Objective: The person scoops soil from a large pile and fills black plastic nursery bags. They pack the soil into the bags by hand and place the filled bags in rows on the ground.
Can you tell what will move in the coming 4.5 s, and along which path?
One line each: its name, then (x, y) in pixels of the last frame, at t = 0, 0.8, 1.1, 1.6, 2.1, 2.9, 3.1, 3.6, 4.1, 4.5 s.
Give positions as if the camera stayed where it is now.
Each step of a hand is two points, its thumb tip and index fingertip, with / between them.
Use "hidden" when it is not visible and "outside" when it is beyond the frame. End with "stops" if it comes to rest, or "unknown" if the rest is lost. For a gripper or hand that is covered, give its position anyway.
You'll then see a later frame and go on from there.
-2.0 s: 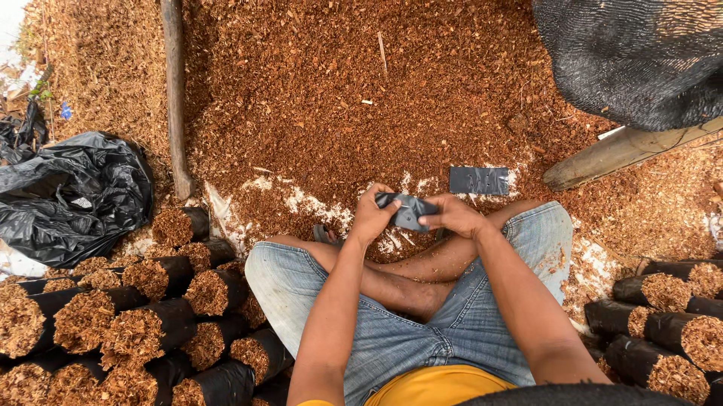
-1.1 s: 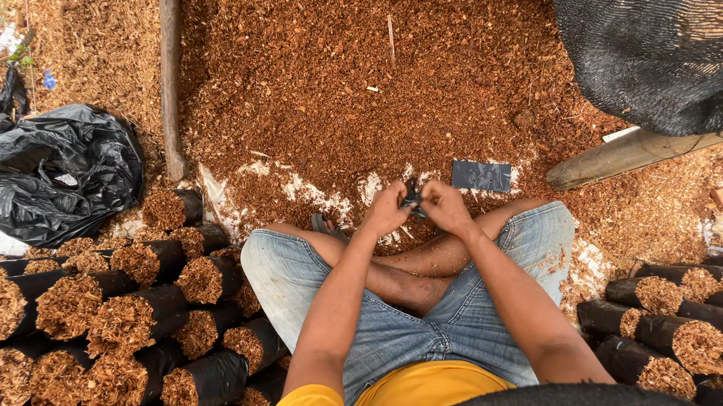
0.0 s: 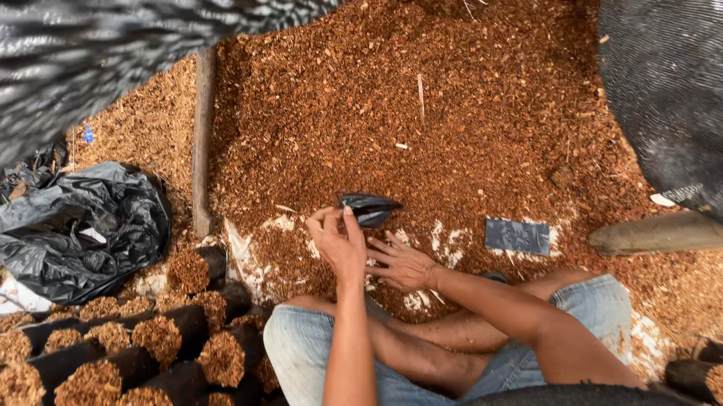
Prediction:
black plastic nursery bag: (367, 209) (406, 230) (406, 222) (417, 239) (418, 243) (417, 242) (418, 245) (412, 239) (417, 245) (434, 255)
left hand: (346, 212)/(345, 217) (408, 249)/(402, 247) (401, 240)/(399, 237) (407, 255)/(406, 242) (410, 267)/(411, 236) (405, 248)/(401, 234) (406, 257)/(409, 230) (404, 252)/(407, 242) (415, 264)/(419, 241) (420, 272)/(425, 266)
right hand: (377, 281)/(358, 269) (415, 172)/(416, 145) (452, 156)/(457, 159) (458, 194)/(440, 185) (441, 245)/(428, 198) (453, 234)/(434, 222) (421, 221)/(425, 204) (422, 244)/(420, 240) (429, 266)/(436, 247) (440, 255)/(434, 239)

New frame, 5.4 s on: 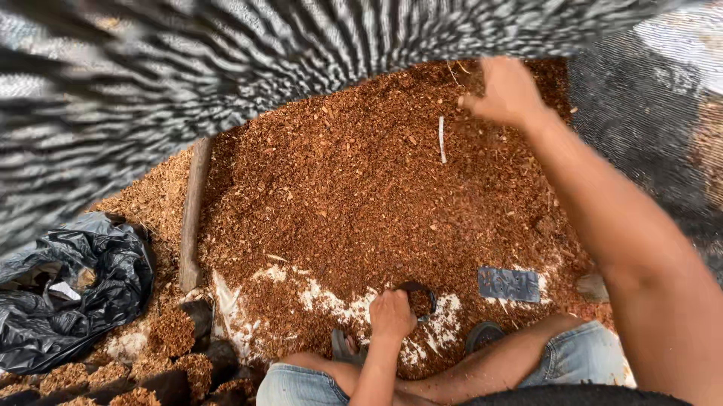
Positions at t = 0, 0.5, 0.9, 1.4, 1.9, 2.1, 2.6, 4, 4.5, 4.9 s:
black plastic nursery bag: (418, 301) (418, 307) (417, 299) (410, 292) (412, 293) (406, 296) (411, 295) (407, 307) (402, 308) (412, 313)
left hand: (406, 316)/(400, 308) (411, 314)/(406, 317) (406, 304)/(402, 310) (397, 309)/(406, 283) (395, 305)/(401, 286) (389, 308)/(398, 303) (407, 296)/(401, 284) (400, 306)/(393, 298) (392, 306)/(396, 310) (397, 325)/(394, 300)
right hand: (453, 102)/(477, 93) (451, 61)/(467, 58) (435, 141)/(453, 138) (429, 256)/(431, 217) (443, 237)/(435, 238) (431, 259)/(425, 248) (423, 299)/(413, 276) (443, 291)/(434, 278) (421, 318)/(420, 291) (431, 301)/(417, 283)

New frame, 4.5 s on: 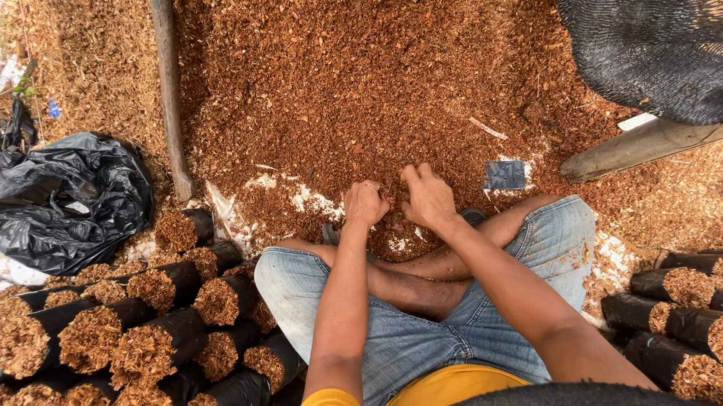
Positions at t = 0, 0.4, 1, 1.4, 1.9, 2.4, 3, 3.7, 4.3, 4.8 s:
black plastic nursery bag: (391, 203) (401, 207) (402, 213) (394, 217) (399, 215) (403, 219) stops
left hand: (381, 202)/(385, 205) (387, 219)/(384, 198) (390, 227)/(393, 199) (382, 208)/(379, 193) (385, 225)/(378, 218) (395, 216)/(383, 198) (402, 211)/(396, 196) (400, 198)/(393, 211) (398, 216)/(382, 202) (390, 228)/(382, 208)
right hand: (406, 206)/(404, 181) (420, 197)/(406, 182) (416, 202)/(407, 184) (413, 206)/(410, 192) (419, 199)/(415, 190) (414, 200)/(415, 193) (429, 225)/(424, 213) (423, 197)/(409, 176) (409, 208)/(417, 185) (421, 199)/(413, 186)

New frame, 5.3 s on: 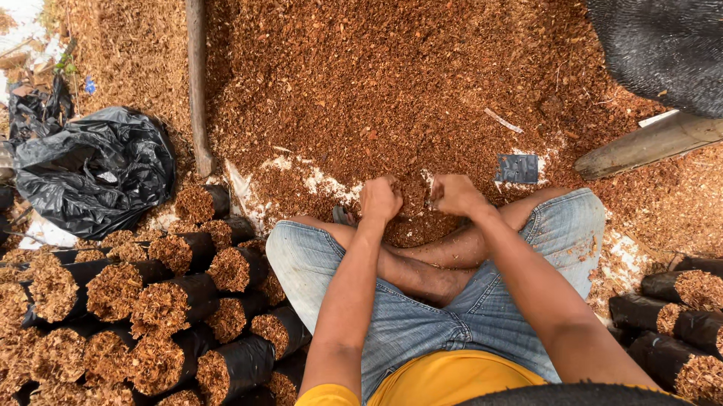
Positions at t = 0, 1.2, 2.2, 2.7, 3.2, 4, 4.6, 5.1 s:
black plastic nursery bag: (413, 196) (423, 202) (258, 224) (272, 207) (272, 212) hidden hidden hidden
flat stack of black plastic bags: (516, 169) (516, 169) (516, 169) (516, 169) (516, 169) (516, 169) (488, 152) (413, 150)
left hand: (394, 194)/(401, 193) (429, 204)/(407, 186) (251, 212)/(258, 206) (263, 213)/(263, 212) (266, 216)/(272, 211) (304, 185)/(302, 162) (395, 209)/(394, 193) (395, 208)/(392, 196)
right hand: (434, 207)/(431, 197) (425, 167)/(425, 174) (426, 178)/(427, 182) (430, 214)/(431, 208) (419, 230)/(422, 228) (383, 226)/(369, 207) (498, 161)/(497, 149) (417, 164)/(425, 164)

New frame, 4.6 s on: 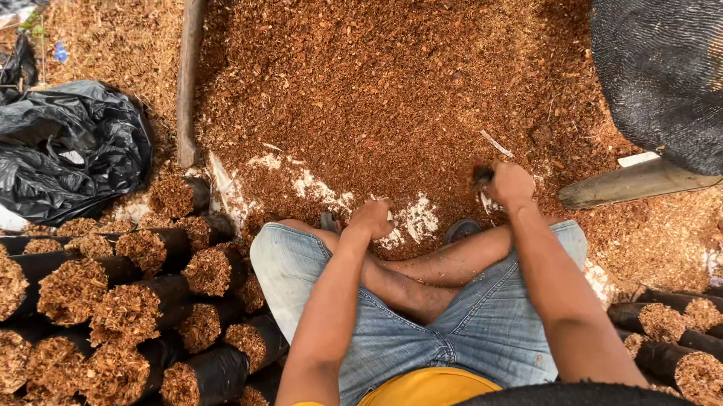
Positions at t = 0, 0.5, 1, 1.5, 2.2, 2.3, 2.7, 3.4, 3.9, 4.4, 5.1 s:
black plastic nursery bag: hidden hidden hidden (398, 204) (402, 222) (401, 218) (401, 209) (407, 205) (409, 200) (393, 208) (389, 193)
flat stack of black plastic bags: (483, 176) (414, 166) (427, 181) (396, 228) (483, 191) stops
left hand: (392, 225)/(391, 208) (392, 224)/(388, 211) (410, 202)/(407, 194) (413, 205)/(397, 195) (406, 212)/(408, 201) (400, 207)/(403, 198) (385, 193)/(388, 189) (398, 205)/(399, 206) (391, 209)/(398, 190) (382, 192)/(392, 181) (375, 191)/(382, 198)
right hand: (493, 186)/(492, 174) (417, 182)/(424, 182) (421, 173)/(417, 187) (403, 211)/(407, 190) (419, 231)/(408, 206) (423, 223)/(413, 207) (417, 223)/(411, 205) (417, 210)/(420, 194) (427, 207)/(429, 201) (401, 214)/(390, 211) (427, 133)/(431, 94)

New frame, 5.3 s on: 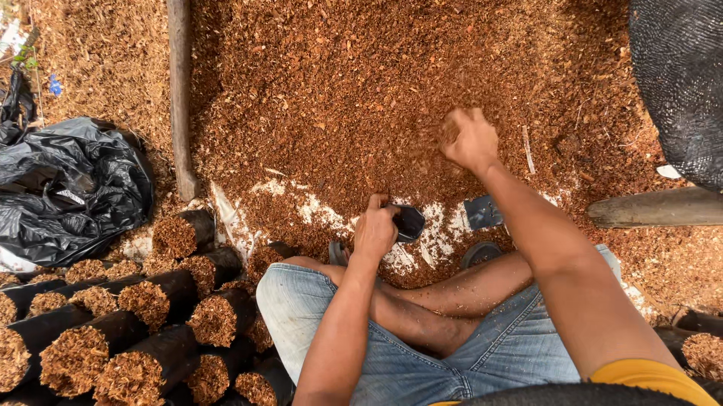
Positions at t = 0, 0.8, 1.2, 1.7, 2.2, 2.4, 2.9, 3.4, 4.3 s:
left hand: (389, 221)/(399, 213) (395, 243)/(396, 205) (404, 247)/(415, 214) (396, 235)/(393, 219) (396, 231)/(404, 213) (396, 237)/(402, 221) (392, 237)/(395, 234) (393, 233)/(401, 220) (386, 230)/(392, 211)
right hand: (446, 141)/(450, 117) (443, 189)/(442, 182) (432, 222)/(419, 196) (444, 168)/(472, 134) (419, 185)/(417, 178) (411, 207)/(411, 190) (424, 179)/(419, 151) (416, 208)/(416, 185) (434, 216)/(411, 198)

